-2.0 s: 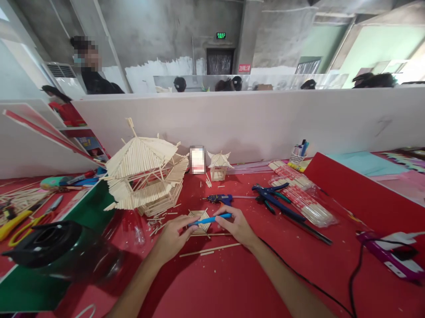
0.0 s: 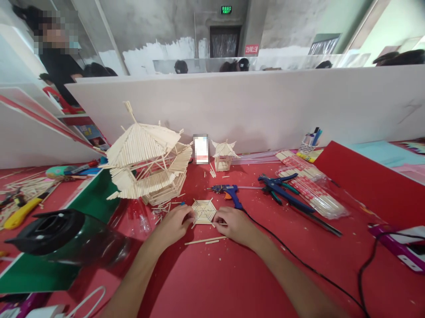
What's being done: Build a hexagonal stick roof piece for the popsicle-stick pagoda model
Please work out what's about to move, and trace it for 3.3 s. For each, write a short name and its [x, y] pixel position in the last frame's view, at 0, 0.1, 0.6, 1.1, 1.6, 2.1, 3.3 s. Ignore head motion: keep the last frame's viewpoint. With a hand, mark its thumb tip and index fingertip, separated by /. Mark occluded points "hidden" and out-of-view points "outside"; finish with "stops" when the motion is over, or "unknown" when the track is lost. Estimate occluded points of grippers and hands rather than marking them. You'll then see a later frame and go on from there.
left hand: [193, 217]/[194, 221] [196, 218]/[194, 222] [198, 217]/[193, 223] [195, 216]/[193, 222] [195, 211]/[196, 210] [198, 214]/[199, 212] [200, 221]/[207, 225]

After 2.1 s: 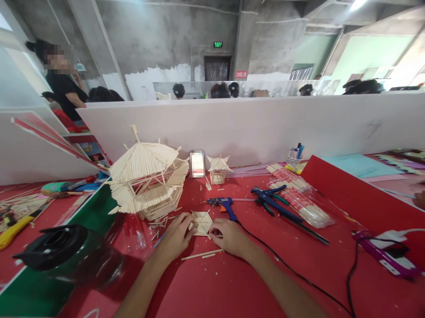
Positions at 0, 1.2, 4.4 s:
long wooden stick: [205, 235] hidden [219, 208]
left hand: [195, 228]/[196, 226] [198, 235]/[205, 239] [199, 227]/[203, 221]

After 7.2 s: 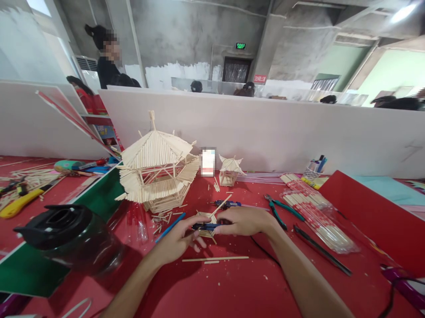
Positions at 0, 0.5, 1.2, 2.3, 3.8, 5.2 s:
right hand: [215, 232]/[215, 232] [214, 232]/[214, 230] [213, 232]/[215, 230] [211, 230]/[207, 226] [212, 232]/[208, 226] [211, 231]/[212, 225]

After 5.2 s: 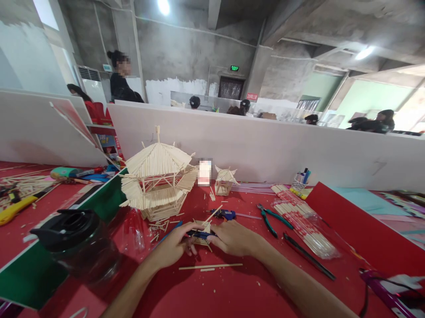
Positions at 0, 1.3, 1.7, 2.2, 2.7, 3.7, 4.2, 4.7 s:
blue-handled cutters: [204, 235] [204, 236] [203, 235] [203, 235] [202, 235] [249, 220] [266, 215] [274, 221]
long wooden stick: [212, 215] [214, 215] [211, 214] [213, 211] [213, 211] [191, 212] [192, 216] [192, 219]
left hand: [200, 238]/[207, 229] [201, 239]/[206, 230] [200, 237]/[206, 230] [200, 238]/[207, 230] [202, 238]/[207, 231] [167, 233]/[183, 222] [168, 233]/[179, 227] [171, 229]/[176, 223]
right hand: [209, 238]/[209, 233] [209, 239]/[212, 239] stops

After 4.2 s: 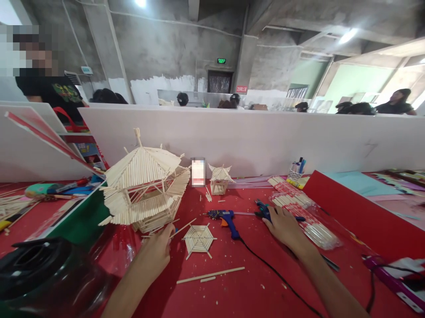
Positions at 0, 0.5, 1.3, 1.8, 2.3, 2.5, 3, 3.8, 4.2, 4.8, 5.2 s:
blue-handled cutters: [265, 212] [274, 221] stops
left hand: [162, 246]/[174, 237] [165, 241]/[171, 232] [207, 253]/[206, 247] [210, 250]/[211, 250] [208, 249]/[209, 250] [208, 250]/[210, 249] [205, 251]/[210, 243] [200, 251]/[205, 252] [193, 243]/[198, 245] [187, 246]/[192, 247] [187, 247]/[191, 247]
right hand: [266, 217]/[268, 209] [215, 238]/[210, 230] [205, 250]/[203, 254] [207, 249]/[206, 252] [208, 247]/[206, 250] [208, 247]/[207, 248] [211, 252]/[207, 243] [208, 250]/[205, 252] [213, 247]/[211, 250] [212, 252]/[208, 256] [212, 252]/[208, 257]

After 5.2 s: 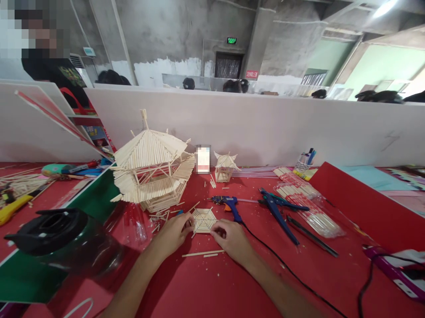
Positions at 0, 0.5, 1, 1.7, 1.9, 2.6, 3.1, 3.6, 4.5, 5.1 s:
hexagonal stick roof piece: [204, 221] [203, 220] [203, 220] [204, 206] [208, 206] [213, 208] [214, 210] [211, 206] [212, 206] [208, 205]
left hand: [190, 227]/[194, 226] [195, 224]/[195, 215] [192, 221]/[191, 219] [199, 213]/[196, 207] [202, 215]/[201, 209] [206, 217]/[204, 214] [211, 221]/[207, 215] [208, 218]/[204, 214] [207, 218]/[205, 214] [204, 216]/[202, 212]
right hand: [213, 232]/[210, 236] [214, 238]/[212, 241] [216, 235]/[213, 237] [221, 219]/[233, 229] [211, 224]/[213, 229] [211, 229]/[212, 228] [214, 230]/[215, 230] [212, 225]/[215, 227] [214, 224]/[213, 224] [210, 222]/[210, 225]

